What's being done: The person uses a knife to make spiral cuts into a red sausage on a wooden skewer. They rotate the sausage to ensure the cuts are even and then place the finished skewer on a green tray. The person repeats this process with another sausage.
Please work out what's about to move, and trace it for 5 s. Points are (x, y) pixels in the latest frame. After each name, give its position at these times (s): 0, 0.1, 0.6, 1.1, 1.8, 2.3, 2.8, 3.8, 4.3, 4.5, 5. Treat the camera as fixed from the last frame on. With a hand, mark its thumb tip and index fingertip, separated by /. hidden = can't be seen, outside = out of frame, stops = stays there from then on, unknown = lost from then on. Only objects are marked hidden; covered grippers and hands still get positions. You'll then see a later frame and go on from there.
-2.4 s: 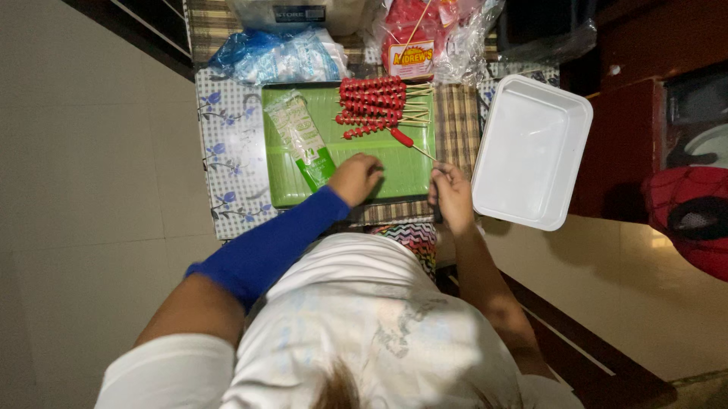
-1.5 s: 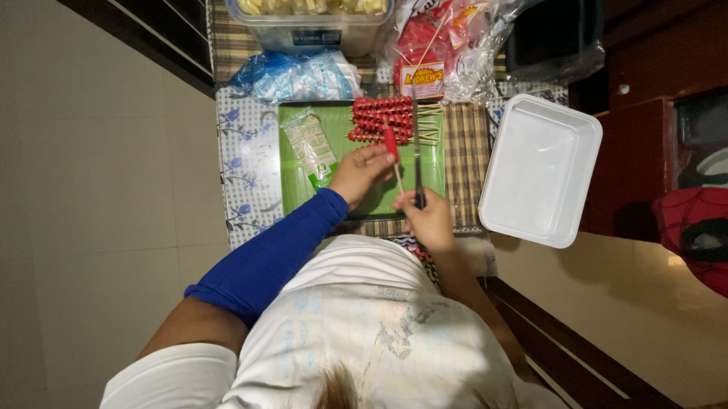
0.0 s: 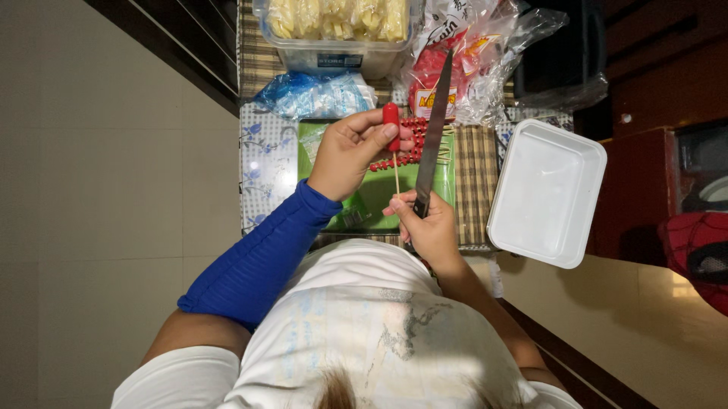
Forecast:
red sausage on a wooden skewer: (391, 126) (392, 127) (396, 126) (377, 115) (380, 128) (381, 133) (378, 135) (386, 144) (400, 154) (401, 153) (406, 146)
long knife with black handle: (432, 142) (433, 142) (433, 138) (435, 183) (423, 172) (423, 173) (422, 176) (427, 177) (434, 186) (436, 188) (441, 187)
left hand: (388, 130)/(398, 117) (388, 132)/(400, 119) (394, 148)/(406, 134) (370, 137)/(375, 102) (372, 147)/(383, 114) (370, 148)/(383, 122) (365, 149)/(383, 128) (375, 161)/(386, 131) (386, 169)/(399, 142) (391, 177)/(396, 145) (392, 162)/(392, 137)
right hand: (396, 202)/(397, 199) (396, 202)/(396, 199) (395, 199)/(395, 196) (442, 217)/(443, 191) (446, 222)/(447, 202) (446, 223)/(448, 203) (445, 222)/(445, 204) (447, 225)/(450, 206) (454, 231)/(455, 215) stops

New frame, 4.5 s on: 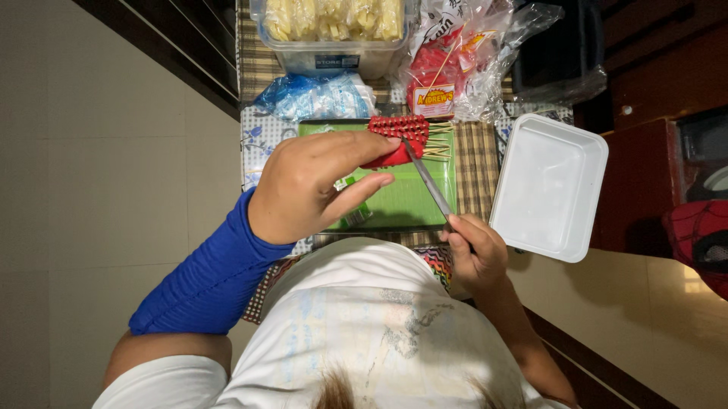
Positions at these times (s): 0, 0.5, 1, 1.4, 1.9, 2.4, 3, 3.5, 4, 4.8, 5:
red sausage on a wooden skewer: (394, 155) (398, 148) (404, 160) (409, 169) (412, 166) (410, 162) (410, 165) (410, 166) (413, 162) (419, 160) (418, 157)
long knife with black handle: (432, 187) (437, 187) (444, 196) (446, 200) (445, 200) (445, 199) (445, 199) (444, 200) (446, 196) stops
left hand: (384, 179)/(388, 147) (385, 164)/(384, 139) (389, 175)/(395, 148) (392, 182)/(395, 160) (391, 181)/(395, 163) (397, 175)/(395, 148) (400, 179)/(396, 155) (399, 181)/(397, 150) (398, 177)/(399, 147) (404, 178)/(403, 155) (403, 174)/(402, 147)
right hand: (450, 233)/(453, 217) (450, 232)/(453, 215) (464, 232)/(468, 220) (467, 235)/(469, 224) (466, 238)/(466, 226) (464, 236)/(466, 224) stops

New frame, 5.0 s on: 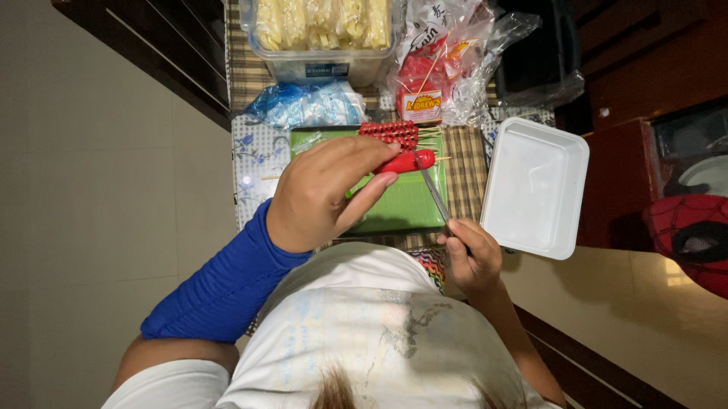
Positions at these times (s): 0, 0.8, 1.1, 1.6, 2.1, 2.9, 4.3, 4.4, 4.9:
red sausage on a wooden skewer: (405, 161) (405, 153) (389, 139) stops
long knife with black handle: (436, 197) (434, 193) (423, 188) stops
left hand: (392, 178)/(389, 152) (389, 169)/(388, 149) (379, 154)/(378, 133) (372, 155)/(370, 136) (368, 151)/(368, 132) (367, 146)/(369, 128) (373, 149)/(372, 127) stops
right hand: (449, 237)/(452, 223) (448, 235)/(450, 220) (438, 228)/(436, 209) (432, 227)/(430, 207) (431, 225)/(429, 207) (435, 224)/(434, 206) stops

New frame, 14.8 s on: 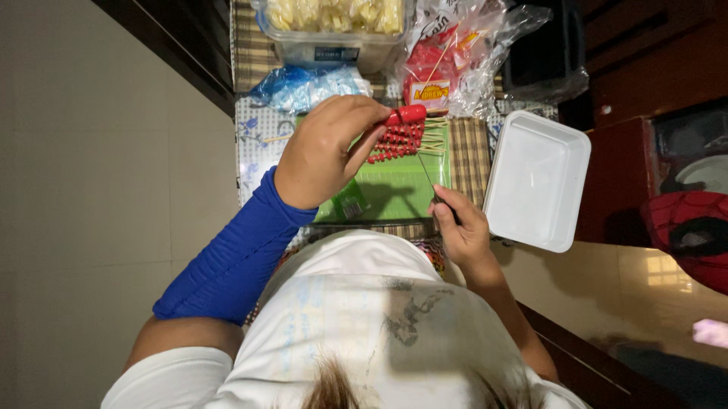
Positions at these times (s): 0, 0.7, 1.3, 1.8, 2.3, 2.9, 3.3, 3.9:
red sausage on a wooden skewer: (402, 115) (399, 112) (404, 114) (405, 117) (407, 111) (415, 111) stops
left hand: (381, 132)/(384, 112) (384, 126)/(383, 103) (386, 129)/(388, 108) (388, 131)/(390, 110) (389, 123)/(388, 103) (393, 126)/(396, 105) (395, 123)/(398, 104) (399, 131)/(398, 114)

